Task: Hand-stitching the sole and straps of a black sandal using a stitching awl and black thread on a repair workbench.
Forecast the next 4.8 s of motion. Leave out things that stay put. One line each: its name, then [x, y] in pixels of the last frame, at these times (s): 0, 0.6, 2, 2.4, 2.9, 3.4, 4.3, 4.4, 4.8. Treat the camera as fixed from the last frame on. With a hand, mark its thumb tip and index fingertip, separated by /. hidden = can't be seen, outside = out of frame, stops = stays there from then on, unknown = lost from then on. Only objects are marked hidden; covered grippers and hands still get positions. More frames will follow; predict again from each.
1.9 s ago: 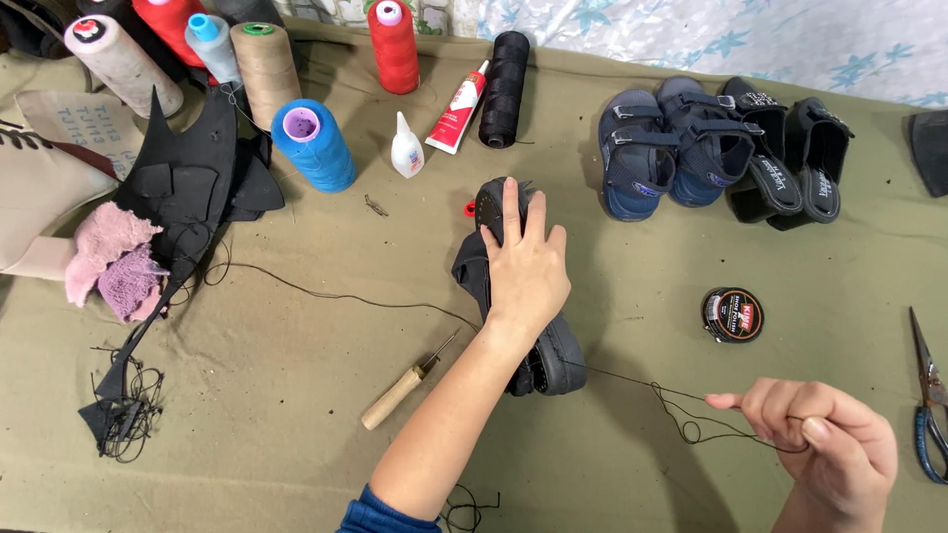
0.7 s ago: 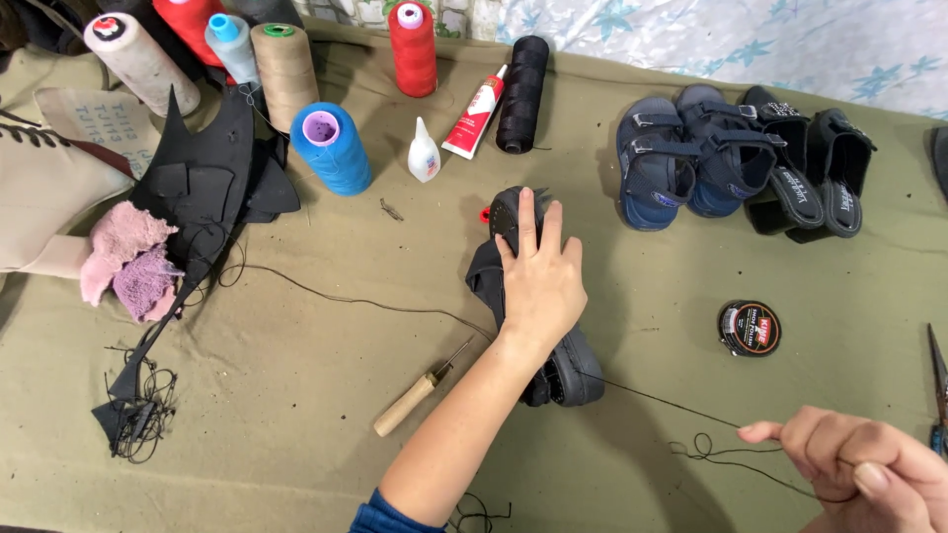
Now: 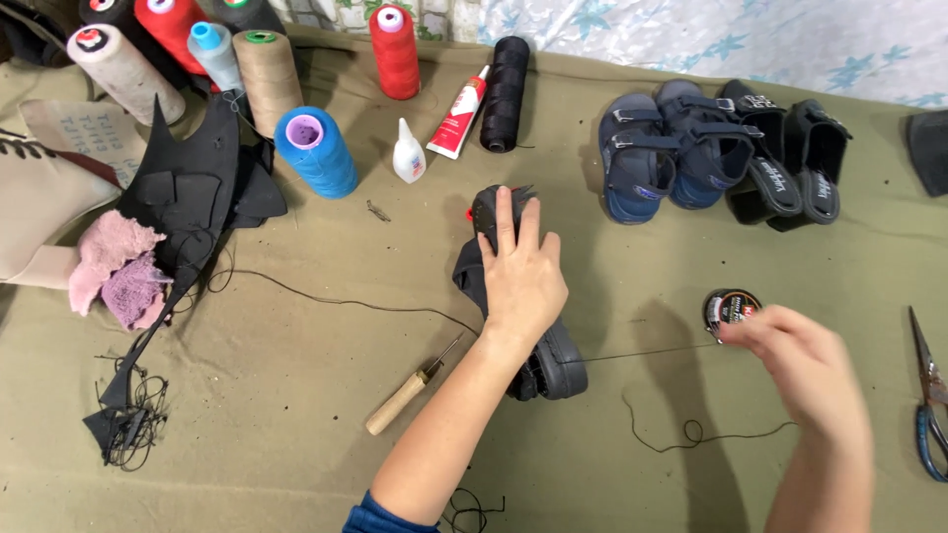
black strappy sandal: [515, 293] [519, 303] [515, 288] [520, 292] [522, 295] [545, 278] [534, 284] stops
wooden-handled stitching awl: [412, 385] [412, 385] [412, 385] [412, 385] [412, 385] [412, 385] [419, 364] [415, 370] [456, 384]
long black stitching thread: [637, 354] [650, 323] [605, 305] [604, 312] [604, 313] [614, 307] [612, 320] stops
left hand: [531, 263]/[542, 262] [515, 285]/[544, 257] [506, 384]/[516, 409] [509, 361]/[508, 390] [513, 361]/[510, 391] [532, 351]/[529, 378] [427, 372]/[434, 343] [420, 374]/[433, 339] [472, 377]/[479, 338]
right hand: [757, 330]/[745, 332] [526, 389]/[558, 334] [529, 377]/[564, 332] [535, 377]/[577, 337] [539, 381]/[579, 342] [577, 352]/[600, 323] [543, 374]/[582, 334] stops

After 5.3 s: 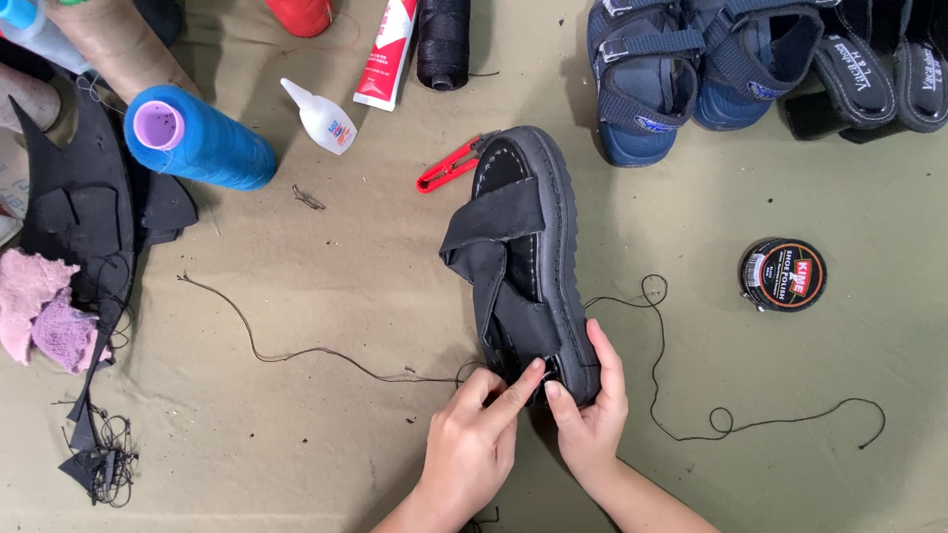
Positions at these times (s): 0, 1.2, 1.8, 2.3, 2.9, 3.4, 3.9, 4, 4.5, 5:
black strappy sandal: [526, 266] [530, 263] [479, 288] [477, 288] [476, 288] [476, 287] [474, 288] [473, 288] [470, 287] [478, 291]
wooden-handled stitching awl: [504, 403] [508, 391] [441, 413] [431, 416] [426, 417] [426, 417] [416, 430] [415, 434] [405, 454] hidden
left hand: [500, 403]/[535, 365] [505, 389]/[544, 357] [434, 420]/[481, 379] [443, 409]/[485, 377] [439, 406]/[486, 374] [436, 409]/[485, 375] [458, 411]/[487, 375] [469, 410]/[488, 375] [477, 408]/[475, 414] [351, 396]/[403, 346]
right hand: [554, 382]/[593, 327] [559, 382]/[603, 340] [495, 405]/[550, 344] [493, 402]/[540, 346] [492, 398]/[538, 346] [491, 397]/[537, 348] [493, 400]/[536, 349] [494, 400]/[535, 349] [504, 401]/[532, 351] [495, 405]/[540, 350]

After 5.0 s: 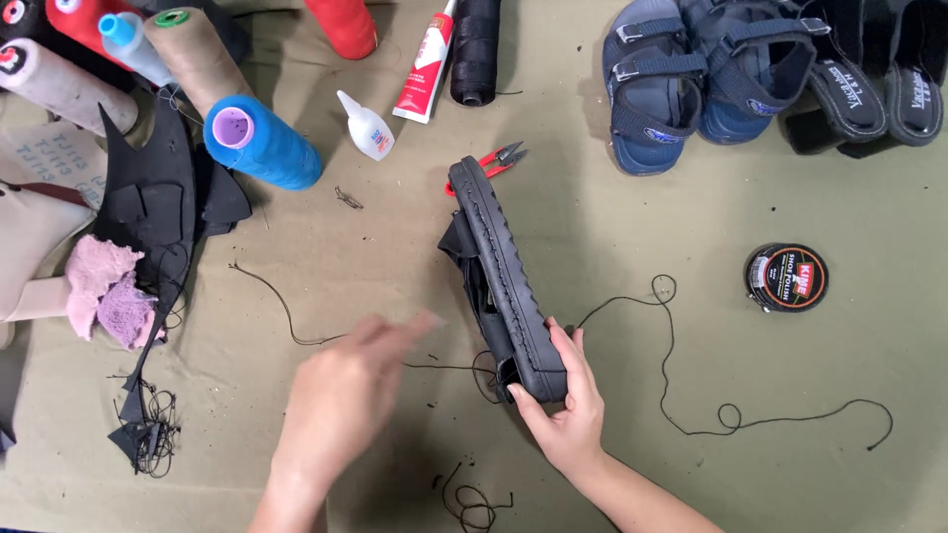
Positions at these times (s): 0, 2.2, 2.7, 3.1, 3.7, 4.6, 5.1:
black strappy sandal: [501, 281] [554, 280] stops
long black stitching thread: [625, 298] [677, 368] [705, 365] [715, 379] [715, 361] [690, 350] [691, 358]
left hand: [386, 367]/[433, 325] [129, 285]/[93, 262] [528, 366]/[536, 327] [497, 402]/[500, 375] [509, 305]/[517, 328] [485, 277]/[483, 294] [483, 269]/[486, 286]
right hand: [514, 384]/[556, 333] [920, 348]/outside [540, 404]/[598, 335] [523, 414]/[611, 332] [523, 390]/[587, 324] [524, 390]/[588, 322] [528, 400]/[592, 337]

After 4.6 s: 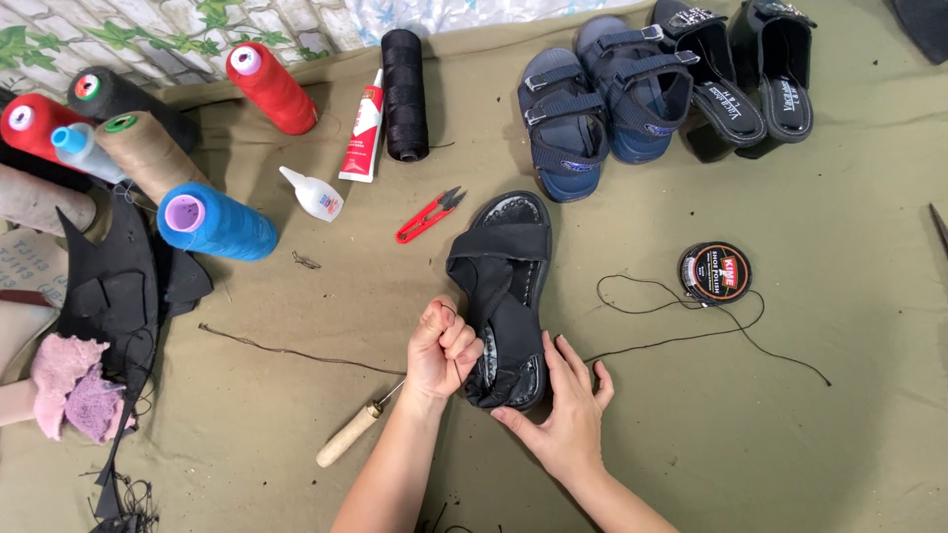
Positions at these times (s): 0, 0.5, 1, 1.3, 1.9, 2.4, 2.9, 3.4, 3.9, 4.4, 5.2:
black strappy sandal: [504, 299] [505, 305] [500, 304] [493, 295] [484, 304] [482, 305] [486, 305] [533, 296] [533, 296] [525, 296] [518, 293]
wooden-handled stitching awl: [364, 419] [364, 419] [364, 419] [364, 419] [364, 419] [364, 419] [364, 419] [364, 419] [364, 419] [371, 413] [521, 388]
long black stitching thread: [637, 348] [641, 355] [630, 363] [615, 378] [606, 384] [605, 383] [616, 383] [644, 373] [650, 364] [647, 360] [572, 408]
left hand: [443, 310]/[444, 327] [441, 304]/[446, 319] [414, 292]/[424, 303] [406, 286]/[421, 300] [428, 290]/[443, 308] [429, 290]/[445, 309] [433, 287]/[447, 307] [456, 309]/[460, 334] [80, 372]/[72, 355] [369, 432]/[357, 399] [519, 399]/[530, 369]
right hand: [493, 411]/[543, 337] [499, 421]/[550, 350] [552, 400]/[548, 409] [559, 428]/[548, 437] [553, 448]/[542, 458] [543, 456]/[547, 473] [590, 423]/[575, 436] [802, 399]/[795, 406] unknown

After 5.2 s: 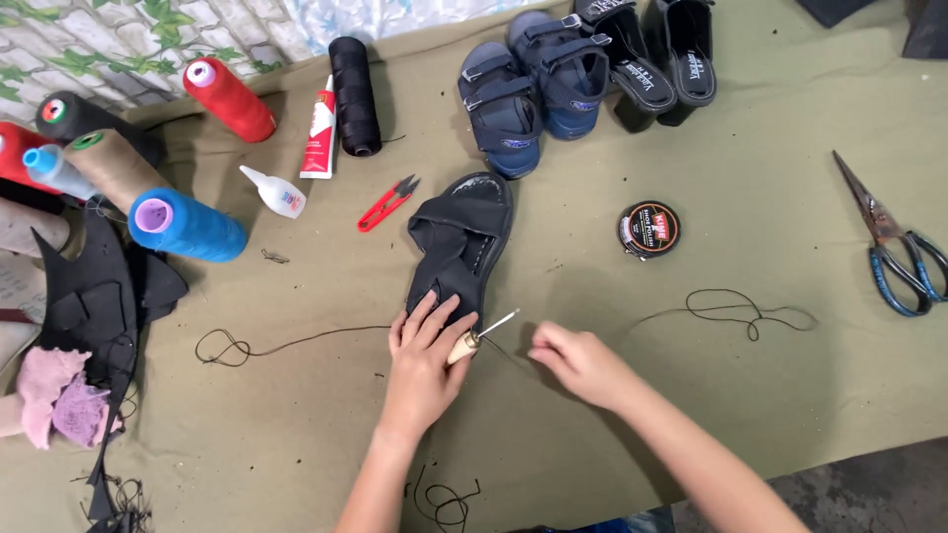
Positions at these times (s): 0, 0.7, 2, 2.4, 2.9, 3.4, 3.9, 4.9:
black strappy sandal: [459, 259] [456, 264] [440, 291] [427, 330] [428, 323] [433, 324] [437, 322] [441, 322]
wooden-handled stitching awl: [468, 343] [425, 336] [448, 360] [427, 365] [411, 341] [372, 401] [454, 375] [473, 383]
long black stitching thread: [518, 358] [615, 351] [606, 333] stops
left hand: [465, 351]/[470, 321] [444, 338]/[440, 312] [454, 371]/[454, 340] [437, 383]/[438, 356] [436, 359]/[429, 352] [377, 449]/[377, 397] [453, 416]/[455, 374] [469, 420]/[459, 379]
right hand: [533, 354]/[542, 358] [480, 370]/[497, 331] [727, 270]/[696, 258] [480, 406]/[491, 337] [488, 390]/[483, 336] [501, 392]/[494, 335] [505, 390]/[497, 333] [507, 395]/[501, 338]

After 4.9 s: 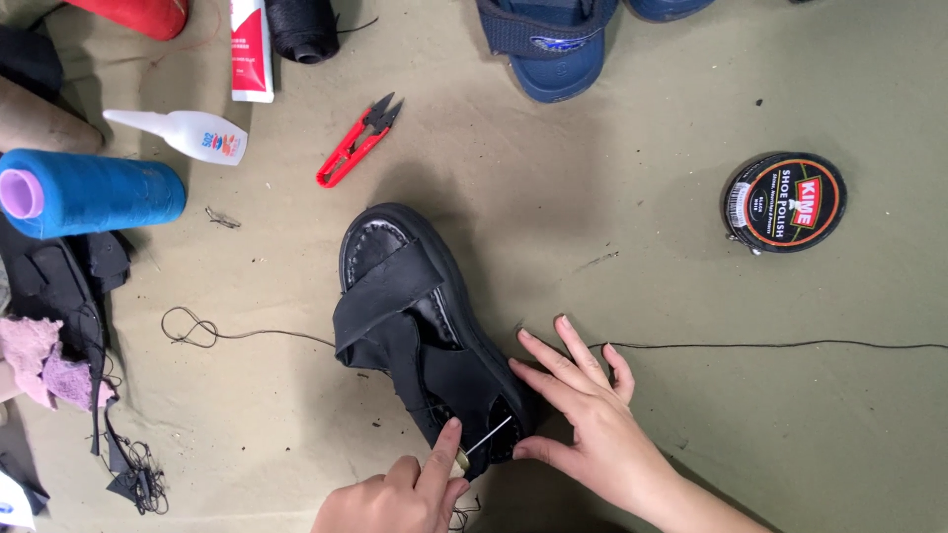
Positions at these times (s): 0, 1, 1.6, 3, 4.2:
black strappy sandal: [430, 338] [435, 327] [435, 327] [435, 328] [380, 375]
wooden-handled stitching awl: [456, 465] [462, 459] [468, 453] [487, 443] [421, 479]
long black stitching thread: [674, 346] [674, 346] [674, 346] [674, 346] [620, 411]
left hand: [459, 474]/[450, 421] [468, 477]/[455, 420] [474, 470]/[463, 417] [497, 454]/[473, 410] [427, 487]/[427, 461]
right hand: [511, 450]/[511, 369] [517, 447]/[518, 363] [518, 446]/[520, 363] [521, 450]/[520, 364] [575, 499]/[583, 504]

